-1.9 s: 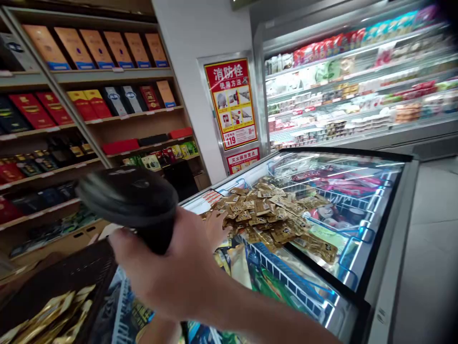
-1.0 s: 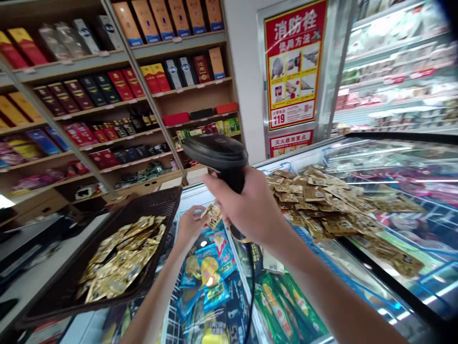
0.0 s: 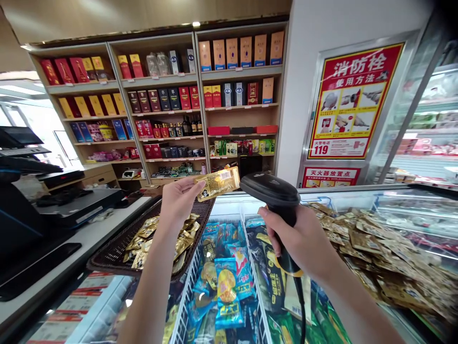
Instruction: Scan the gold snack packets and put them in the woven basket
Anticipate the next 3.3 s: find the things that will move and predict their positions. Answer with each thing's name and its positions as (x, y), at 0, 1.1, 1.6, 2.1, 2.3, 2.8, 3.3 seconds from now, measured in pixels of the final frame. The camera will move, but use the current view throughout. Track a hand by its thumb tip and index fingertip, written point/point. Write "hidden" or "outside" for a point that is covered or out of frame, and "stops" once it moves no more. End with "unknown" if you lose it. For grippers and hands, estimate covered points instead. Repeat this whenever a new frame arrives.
black handheld barcode scanner: (276, 197) (283, 187) (309, 173) (314, 175) (313, 178) (296, 187) (260, 208)
gold snack packet: hidden hidden hidden (259, 241) (236, 224) (210, 193) (206, 186)
left hand: (210, 181)/(206, 183) (202, 189)/(191, 188) (276, 209)/(271, 196) (258, 252)/(257, 229) (237, 220)/(231, 218) (208, 190)/(205, 185) (207, 185)/(203, 180)
right hand: (257, 208)/(269, 234) (267, 200)/(275, 216) (294, 189)/(298, 199) (296, 186)/(296, 205) (291, 188)/(291, 210) (274, 199)/(282, 223) (248, 224)/(262, 241)

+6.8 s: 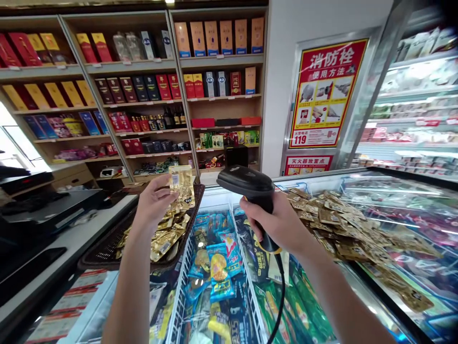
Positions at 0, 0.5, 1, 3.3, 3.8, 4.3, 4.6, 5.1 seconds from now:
black handheld barcode scanner: (252, 187) (241, 194) (237, 195) (248, 178) (256, 174) (272, 170) (258, 179) (249, 184)
gold snack packet: hidden hidden hidden hidden hidden hidden (223, 197) (202, 172)
left hand: (184, 192)/(174, 178) (183, 184)/(178, 182) (186, 183)/(182, 183) unknown
right hand: (238, 202)/(248, 215) (227, 210)/(238, 221) (224, 212)/(238, 228) (239, 194)/(248, 201) (245, 190)/(253, 199) (256, 182)/(260, 193) (243, 191)/(253, 203) (235, 197)/(247, 211)

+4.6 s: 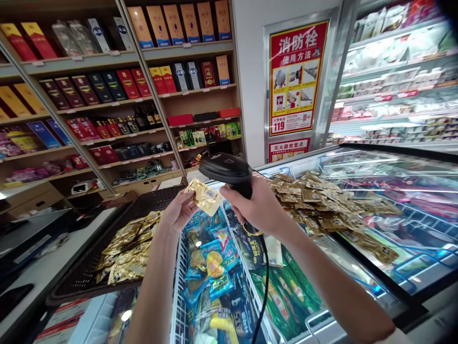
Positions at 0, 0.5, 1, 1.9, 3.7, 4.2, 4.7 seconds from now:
black handheld barcode scanner: (232, 174) (223, 181) (223, 183) (229, 179) (258, 153) (244, 165) (237, 173)
gold snack packet: (204, 197) (176, 175) (172, 175) hidden hidden hidden hidden
gold snack packet: hidden hidden hidden hidden (229, 214) (197, 196) (178, 193)
left hand: (196, 194)/(190, 191) (172, 187)/(157, 188) (168, 187)/(155, 192) (141, 215)/(118, 218) (222, 207)/(221, 210) (186, 195)/(181, 195) (166, 193)/(162, 194)
right hand: (218, 189)/(230, 200) (211, 197)/(226, 209) (211, 198)/(228, 213) (214, 196)/(227, 210) (240, 169)/(246, 183) (228, 181)/(238, 196) (223, 188)/(236, 203)

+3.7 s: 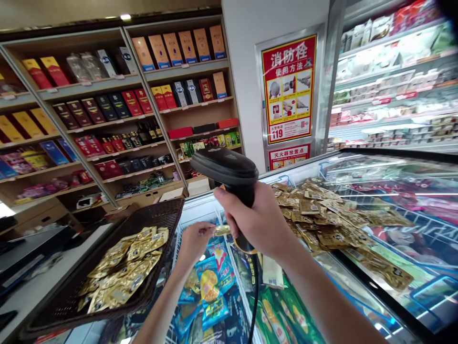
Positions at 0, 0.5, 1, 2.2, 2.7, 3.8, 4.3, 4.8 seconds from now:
black handheld barcode scanner: (232, 173) (221, 185) (215, 193) (202, 207) (205, 204) (222, 178) (220, 175) (227, 182)
gold snack packet: (221, 230) (186, 213) (166, 211) (161, 209) hidden hidden hidden hidden
left hand: (214, 224)/(214, 226) (173, 213)/(170, 212) (152, 211)/(151, 212) (147, 209)/(144, 209) (95, 236)/(87, 246) unknown
right hand: (211, 191)/(221, 205) (202, 203)/(215, 219) (199, 210)/(215, 225) (191, 224)/(209, 238) (192, 222)/(209, 235) (211, 201)/(222, 214) (212, 201)/(217, 210) (209, 198)/(221, 215)

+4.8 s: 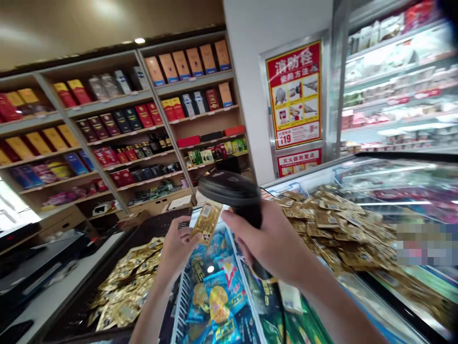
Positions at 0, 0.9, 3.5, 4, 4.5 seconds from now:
black handheld barcode scanner: (238, 196) (217, 219) (234, 185) (235, 181) (251, 181)
gold snack packet: (207, 221) (168, 214) hidden hidden hidden
left hand: (196, 222)/(183, 214) (155, 222)/(150, 219) unknown
right hand: (219, 214)/(232, 233) (201, 238)/(217, 257) (222, 215)/(231, 220) (225, 210)/(231, 212) (233, 200)/(243, 211)

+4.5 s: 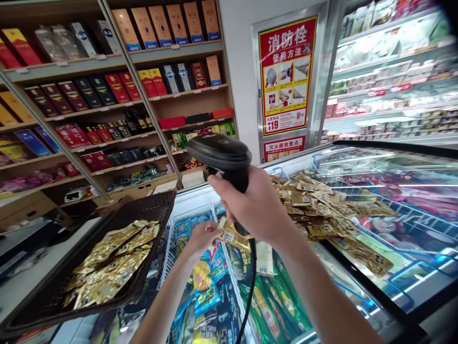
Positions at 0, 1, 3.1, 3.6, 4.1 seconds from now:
black handheld barcode scanner: (226, 160) (191, 197) (191, 188) (194, 180) (208, 172)
gold snack packet: (235, 236) (144, 187) hidden hidden hidden
left hand: (224, 223)/(218, 228) (134, 199)/(128, 208) unknown
right hand: (207, 179)/(218, 191) (175, 219)/(194, 230) (171, 215)/(189, 228) (178, 205)/(196, 219) (191, 190)/(208, 213)

